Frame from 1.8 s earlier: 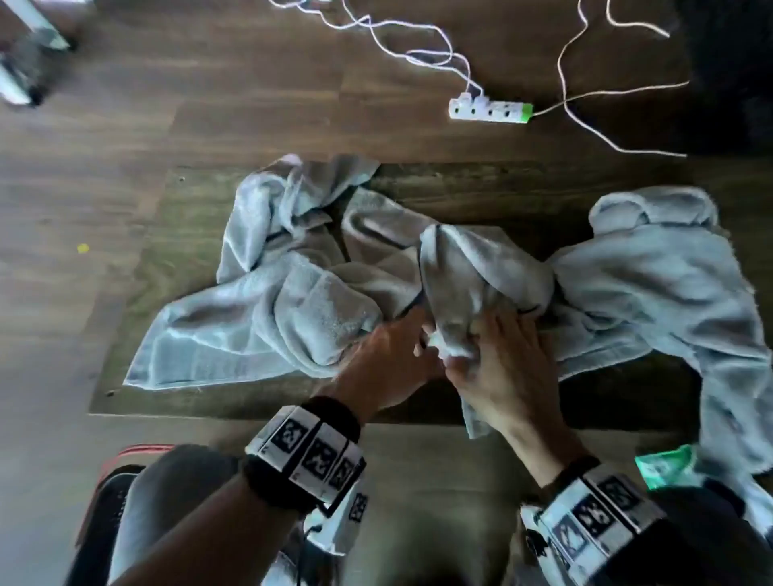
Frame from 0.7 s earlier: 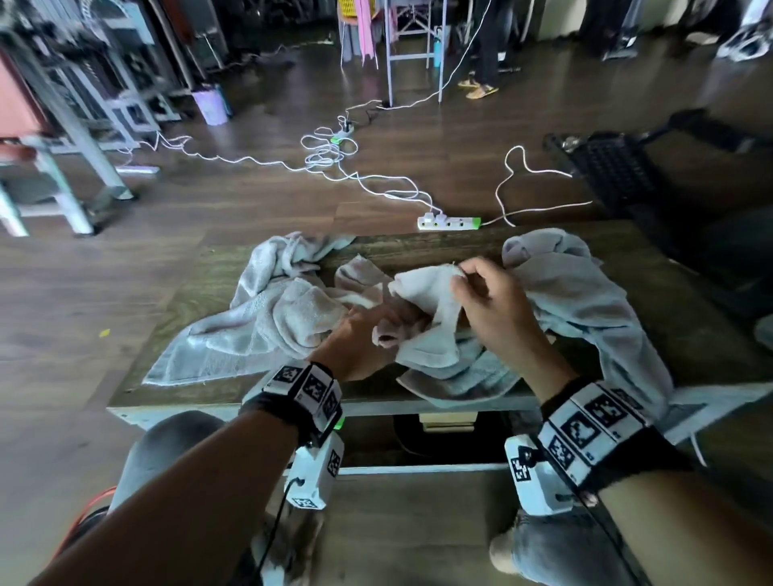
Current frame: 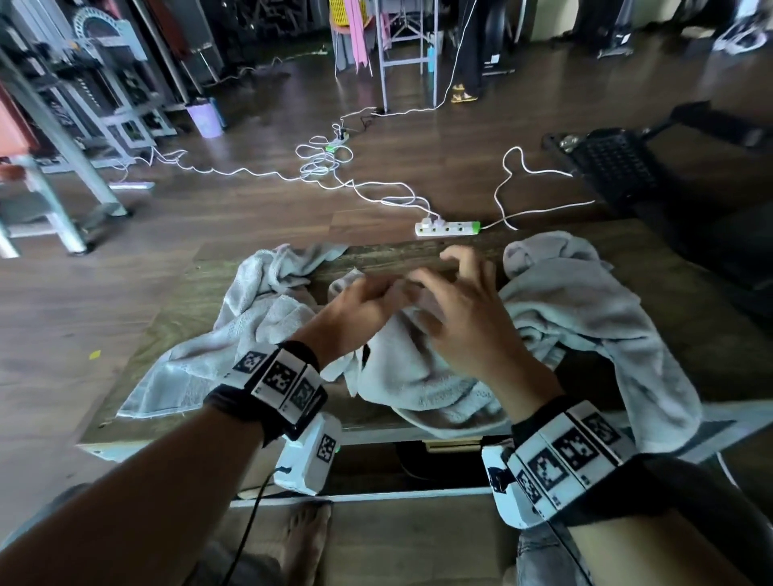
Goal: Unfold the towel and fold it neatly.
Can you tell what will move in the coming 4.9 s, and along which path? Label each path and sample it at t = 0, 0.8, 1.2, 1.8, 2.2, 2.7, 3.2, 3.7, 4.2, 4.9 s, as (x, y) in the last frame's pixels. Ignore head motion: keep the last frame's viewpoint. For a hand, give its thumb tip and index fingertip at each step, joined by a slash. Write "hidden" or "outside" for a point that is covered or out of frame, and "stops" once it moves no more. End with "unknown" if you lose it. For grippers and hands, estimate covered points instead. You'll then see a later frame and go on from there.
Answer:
light grey towel with checkered stripe: (399, 344) (402, 325) (451, 319) (447, 318) (441, 302) (448, 301) (455, 290) (435, 302) (430, 323) (484, 306)
left hand: (416, 292)/(428, 300) (378, 269)/(377, 279) (409, 295)/(407, 301) (434, 287)/(426, 289) (445, 266)/(437, 278) (409, 266)/(407, 270) (404, 277)/(408, 281) (395, 264)/(401, 266) (449, 269)/(414, 276) (423, 285)/(408, 297)
right hand: (423, 312)/(411, 284) (443, 306)/(457, 268) (511, 265)/(505, 277) (493, 272)/(476, 271) (469, 273)/(482, 227) (491, 269)/(493, 238) (507, 242)/(488, 245) (482, 256)/(471, 259) (438, 268)/(447, 286) (584, 235)/(578, 252)

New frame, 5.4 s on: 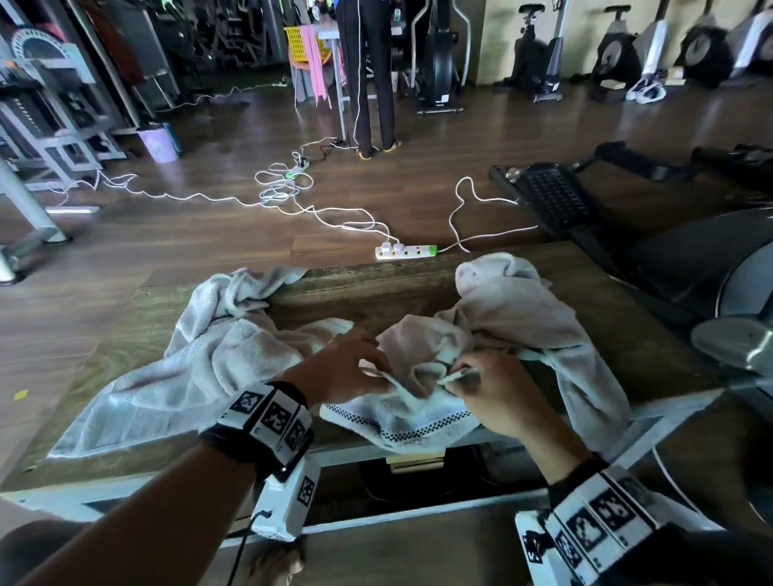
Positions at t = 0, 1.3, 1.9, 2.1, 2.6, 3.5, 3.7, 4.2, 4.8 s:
light grey towel with checkered stripe: (413, 381) (348, 183) (359, 187) (367, 214) (384, 284) (392, 353) (397, 353) (390, 339) (391, 330)
left hand: (395, 393)/(394, 387) (275, 155)/(281, 149) (286, 162)/(288, 166) (281, 208)/(292, 209) (257, 275)/(264, 289) (311, 288)/(311, 299) (338, 290)/(335, 300) (321, 266)/(317, 277) (317, 280)/(316, 275)
right hand: (444, 385)/(449, 387) (407, 132)/(412, 134) (441, 146)/(438, 136) (455, 194)/(456, 188) (510, 279)/(504, 278) (458, 265)/(463, 277) (448, 254)/(451, 264) (445, 261)/(447, 269) (440, 267)/(433, 265)

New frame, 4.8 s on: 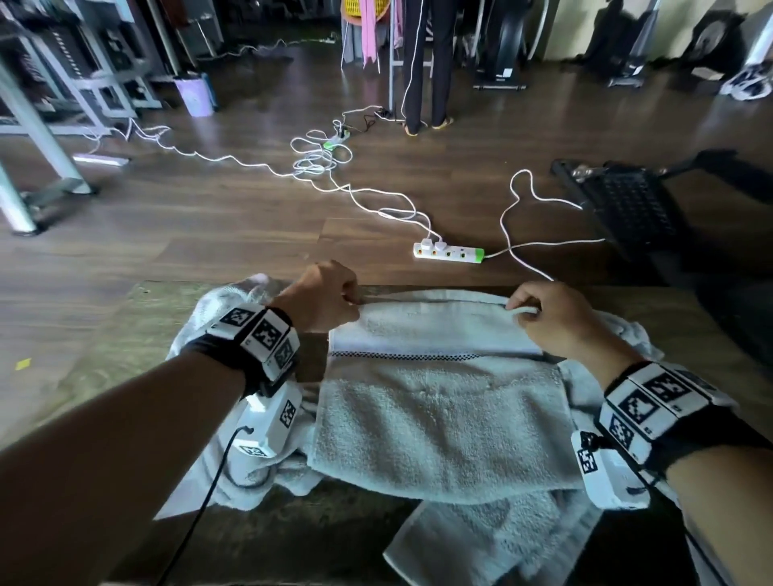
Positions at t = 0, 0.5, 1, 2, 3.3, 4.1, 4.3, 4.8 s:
light grey towel with checkered stripe: (442, 396) (448, 415) (458, 479) (368, 518) (379, 513) (379, 514) (374, 519) (539, 529)
left hand: (352, 314)/(351, 308) (311, 345)/(295, 332) (299, 442)/(266, 437) (535, 564)/(528, 531) (527, 501)/(522, 501) (522, 505)/(512, 503) (535, 513)/(516, 508) (459, 500)/(416, 533)
right hand: (518, 316)/(509, 312) (596, 329)/(606, 321) (648, 415)/(655, 423) (517, 548)/(525, 515) (559, 502)/(550, 500) (538, 507)/(531, 498) (555, 502)/(543, 503) (727, 434)/(688, 431)

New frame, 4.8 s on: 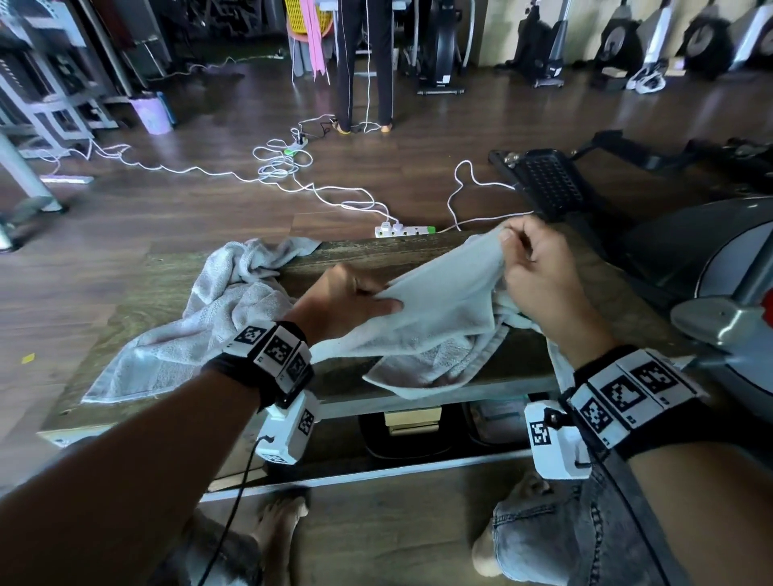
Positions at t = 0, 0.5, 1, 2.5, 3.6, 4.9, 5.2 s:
light grey towel with checkered stripe: (435, 302) (394, 279) (392, 283) (412, 324) (414, 312) (413, 228) (413, 345)
left hand: (397, 306)/(374, 320) (273, 262)/(279, 263) (273, 262)/(277, 254) (318, 305)/(312, 315) (339, 287)/(334, 290) (313, 226)/(321, 206) (316, 396)/(329, 387)
right hand: (505, 230)/(493, 236) (508, 182)/(493, 189) (512, 194)/(501, 200) (508, 278)/(500, 286) (470, 262)/(474, 259) (511, 223)/(507, 207) (522, 381)/(502, 376)

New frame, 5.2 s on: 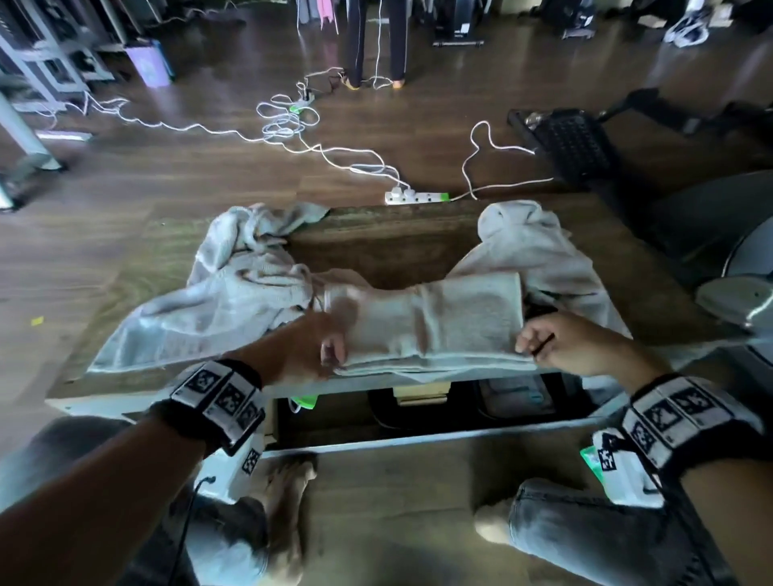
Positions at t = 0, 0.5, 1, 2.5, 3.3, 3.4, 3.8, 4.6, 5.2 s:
light grey towel with checkered stripe: (429, 324) (424, 328) (429, 331) (423, 332) (431, 334) (431, 333) (433, 315) (380, 292) (389, 280)
left hand: (327, 374)/(340, 366) (336, 350)/(315, 364) (324, 363)/(311, 374) (391, 330)/(372, 296) (382, 334)/(356, 299) (383, 335)/(356, 299) (384, 329)/(356, 308) (348, 312)/(358, 311) (368, 259)/(351, 279)
right hand: (542, 364)/(522, 358) (515, 339)/(533, 364) (540, 346)/(548, 353) (452, 318)/(457, 287) (494, 317)/(532, 303) (500, 316)/(535, 301) (500, 297)/(499, 294) (423, 320)/(400, 300) (412, 324)/(407, 309)

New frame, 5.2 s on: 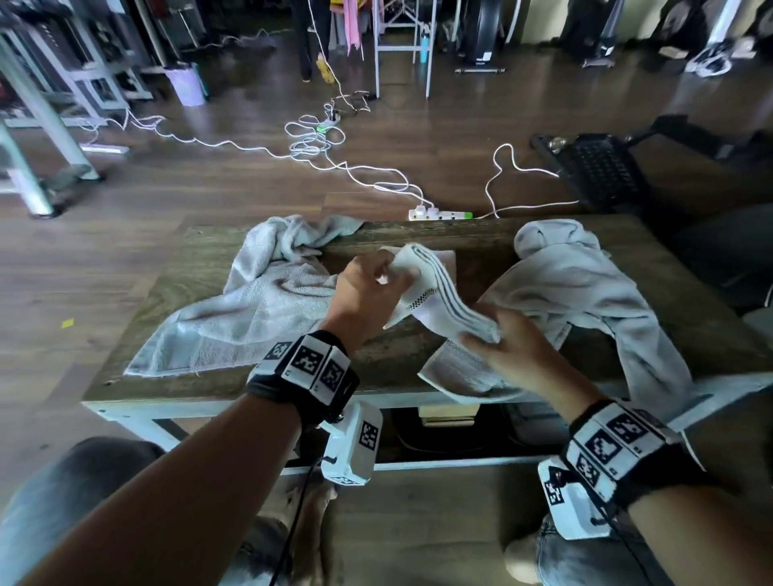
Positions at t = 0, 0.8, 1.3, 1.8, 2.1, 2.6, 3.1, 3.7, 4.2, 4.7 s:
light grey towel with checkered stripe: (435, 292) (433, 307) (433, 308) (431, 307) (426, 305) (434, 304) (441, 273) (425, 349) stops
left hand: (414, 269)/(396, 289) (399, 277)/(390, 288) (401, 266)/(393, 279) (402, 270)/(385, 280) (402, 265)/(391, 265) (423, 309)/(380, 298) (423, 256)/(383, 287) (396, 314)/(384, 296) (419, 342)/(410, 307) (408, 348)/(398, 311)
right hand: (455, 338)/(452, 323) (461, 285)/(464, 299) (468, 292)/(472, 302) (462, 282)/(482, 275) (433, 300)/(432, 272) (440, 292)/(459, 290) (457, 263)/(471, 256) (478, 327)/(491, 325) (426, 339)/(434, 308) (444, 339)/(461, 310)

